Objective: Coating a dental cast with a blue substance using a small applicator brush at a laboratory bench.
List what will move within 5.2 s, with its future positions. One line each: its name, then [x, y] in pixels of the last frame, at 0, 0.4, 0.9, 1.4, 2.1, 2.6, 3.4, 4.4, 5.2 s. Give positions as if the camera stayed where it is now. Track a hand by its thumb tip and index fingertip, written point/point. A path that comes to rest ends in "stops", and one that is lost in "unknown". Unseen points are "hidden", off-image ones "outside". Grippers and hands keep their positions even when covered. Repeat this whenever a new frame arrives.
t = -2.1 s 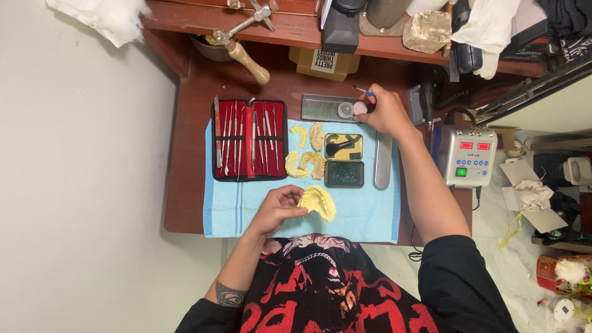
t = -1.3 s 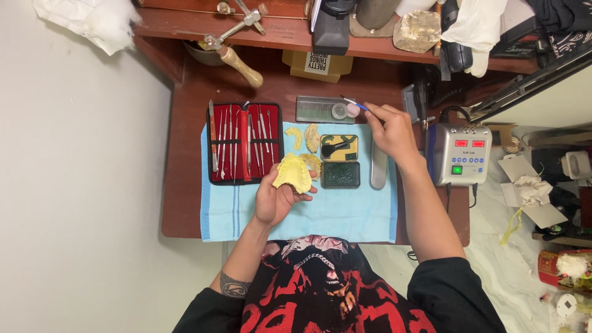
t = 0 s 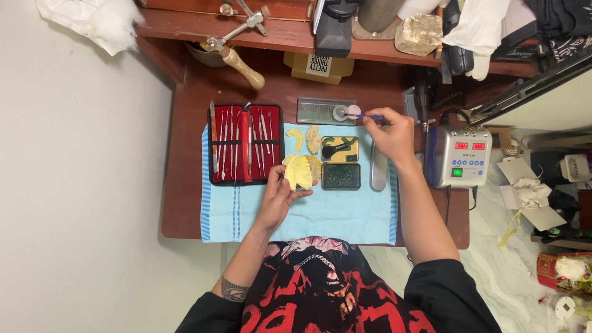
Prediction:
yellow dental cast: [298, 172] [297, 172] [298, 172] [298, 173] [302, 170] [316, 173] stops
blue-handled applicator brush: [370, 117] [375, 119] [373, 114] [376, 118] [387, 122] [377, 182] [361, 181] stops
left hand: [285, 178]/[288, 170] [284, 178]/[287, 171] [290, 180]/[289, 172] [292, 182]/[288, 172] [302, 185]/[291, 171] [314, 196]/[305, 174] [317, 195]/[304, 174] [317, 197]/[302, 174] [322, 200]/[303, 176]
right hand: [367, 120]/[366, 115] [372, 121]/[372, 116] [378, 117]/[376, 109] [379, 116]/[378, 114] [400, 124]/[404, 118] [388, 190]/[396, 184] [370, 185]/[377, 183] [375, 186]/[383, 185] [370, 185]/[377, 183]

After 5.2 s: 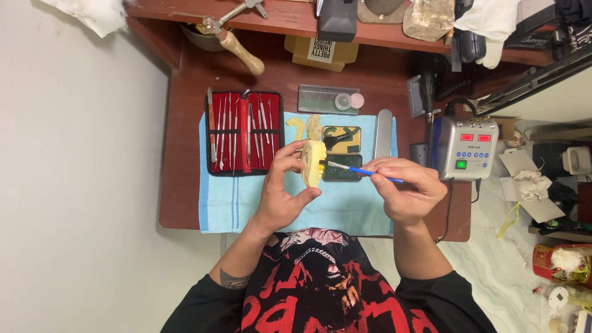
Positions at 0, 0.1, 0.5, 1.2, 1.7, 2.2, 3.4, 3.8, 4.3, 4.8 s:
blue-handled applicator brush: [364, 172] [366, 170] [372, 171] [370, 172] [373, 176] [377, 167] [368, 106] [372, 107] [370, 159] [361, 161]
right hand: [372, 176]/[380, 175] [375, 174]/[383, 173] [381, 175]/[389, 173] [381, 177]/[386, 176] [383, 181]/[389, 180] [385, 170]/[391, 169] [372, 107]/[371, 103] [375, 108]/[376, 105] [379, 162]/[383, 161] [372, 164]/[376, 163]

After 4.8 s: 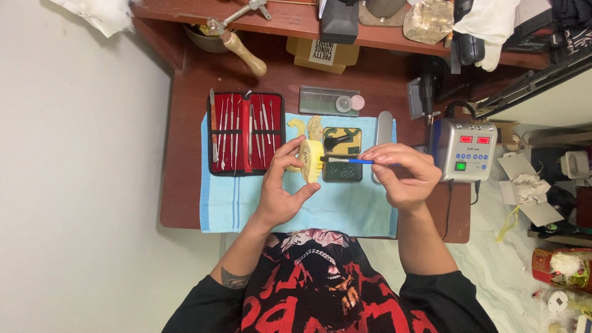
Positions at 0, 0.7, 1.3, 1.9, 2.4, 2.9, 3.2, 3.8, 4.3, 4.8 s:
blue-handled applicator brush: [362, 161] [359, 163] [359, 164] [360, 167] [362, 171] [361, 170] [359, 173] [352, 173] [358, 173] [360, 168]
right hand: [372, 164]/[376, 163] [372, 166]/[376, 164] [371, 167]/[374, 167] [371, 169]/[375, 169] [372, 175]/[376, 173] [371, 174]/[374, 174] [369, 177]/[373, 177] [359, 179]/[365, 179] [367, 178]/[370, 178] [371, 173]/[375, 173]

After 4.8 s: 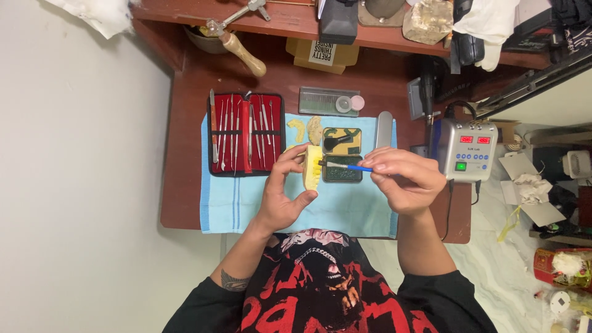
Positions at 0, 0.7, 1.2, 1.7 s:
yellow dental cast: [314, 167] [310, 166] [302, 166] [302, 163]
blue-handled applicator brush: [360, 168] [380, 131] [365, 107] [370, 105]
left hand: [317, 192]/[302, 170] [309, 189]/[298, 168] [272, 164]/[295, 146] [289, 174]/[294, 142]
right hand: [370, 173]/[374, 172] [390, 132]/[393, 131] [362, 106]/[361, 104] [373, 105]/[372, 102]

